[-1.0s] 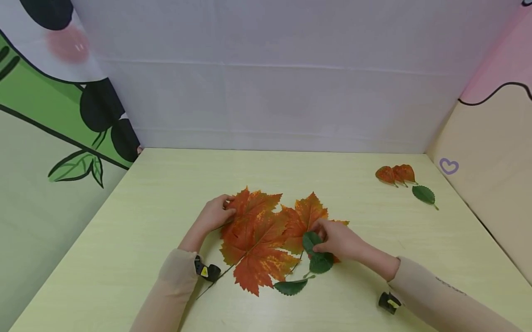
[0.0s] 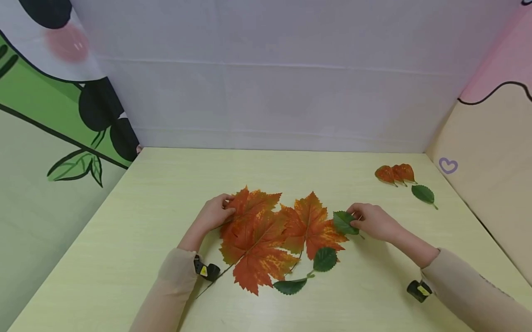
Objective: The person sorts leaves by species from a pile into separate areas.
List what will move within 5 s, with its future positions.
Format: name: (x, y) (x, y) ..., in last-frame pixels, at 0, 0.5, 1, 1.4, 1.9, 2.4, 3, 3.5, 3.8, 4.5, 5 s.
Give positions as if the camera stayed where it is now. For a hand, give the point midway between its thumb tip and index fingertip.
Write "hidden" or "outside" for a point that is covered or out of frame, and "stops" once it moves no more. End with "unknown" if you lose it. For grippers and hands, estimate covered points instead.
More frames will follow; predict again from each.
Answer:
small green leaf: (345, 222) (365, 212) (380, 206) (391, 203) (403, 199) (412, 196) stops
right hand: (341, 219) (362, 210) (374, 204) (388, 200) (401, 195) (411, 194) (414, 195) (410, 196) (392, 200) (351, 213) (331, 239)

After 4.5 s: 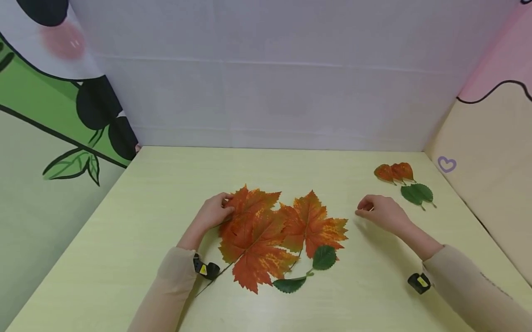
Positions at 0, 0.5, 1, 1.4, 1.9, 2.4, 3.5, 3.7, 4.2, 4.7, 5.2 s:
small green leaf: (324, 257) (324, 257) (324, 258) (326, 256) (329, 253) (333, 253) (355, 227) (362, 222) (372, 215) (381, 212) (390, 203)
right hand: (349, 212) (329, 237) (321, 249) (321, 250) (323, 251) (328, 250) (345, 225) (351, 220) (360, 210) (368, 206) (381, 198)

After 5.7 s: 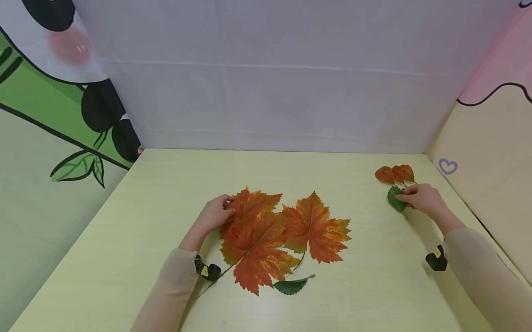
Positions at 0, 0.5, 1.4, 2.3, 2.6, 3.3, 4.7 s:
right hand: (390, 198) (395, 196) (394, 195) (362, 206) (347, 213) (312, 249) (292, 278)

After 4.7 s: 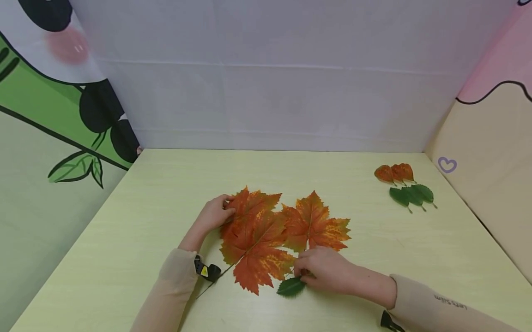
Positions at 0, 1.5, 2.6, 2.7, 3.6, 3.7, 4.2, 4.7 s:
narrow folded green leaf: (291, 287) (349, 226) (382, 196) stops
right hand: (292, 278) (352, 227) (380, 199) (381, 199) (365, 199) (358, 199) (329, 202) (317, 204)

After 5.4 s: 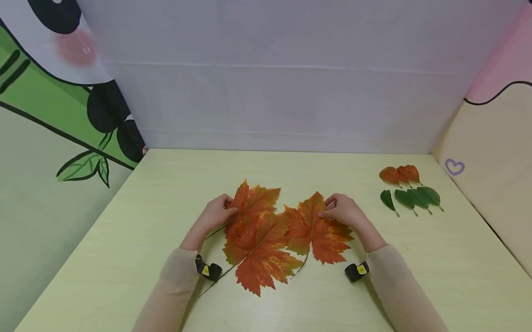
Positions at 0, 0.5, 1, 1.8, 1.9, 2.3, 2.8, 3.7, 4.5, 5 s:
large orange maple leaf: (250, 205) (250, 204) (239, 196) (198, 174) (194, 173) (183, 172) (174, 170) stops
left hand: (229, 207) (228, 207) (217, 196) (178, 173) (174, 172) (163, 173) (154, 173) (150, 179) (195, 190) (223, 211)

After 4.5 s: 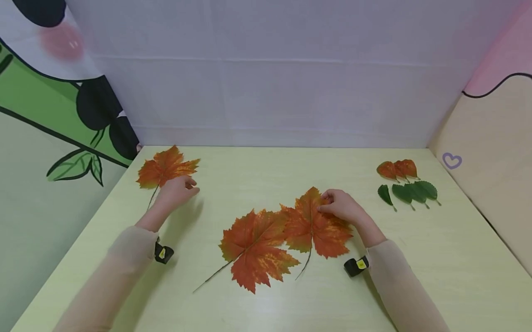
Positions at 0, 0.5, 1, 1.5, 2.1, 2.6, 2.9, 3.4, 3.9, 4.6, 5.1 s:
large orange maple leaf: (256, 248) (256, 248) (257, 248) (256, 247) (252, 238) (241, 221) (236, 208) (225, 195) (225, 185) (219, 171) (220, 171)
left hand: (191, 187) (220, 209) (240, 225) (249, 224) (245, 219) (230, 204) (222, 192) (213, 178) (214, 166) (207, 153) (206, 154)

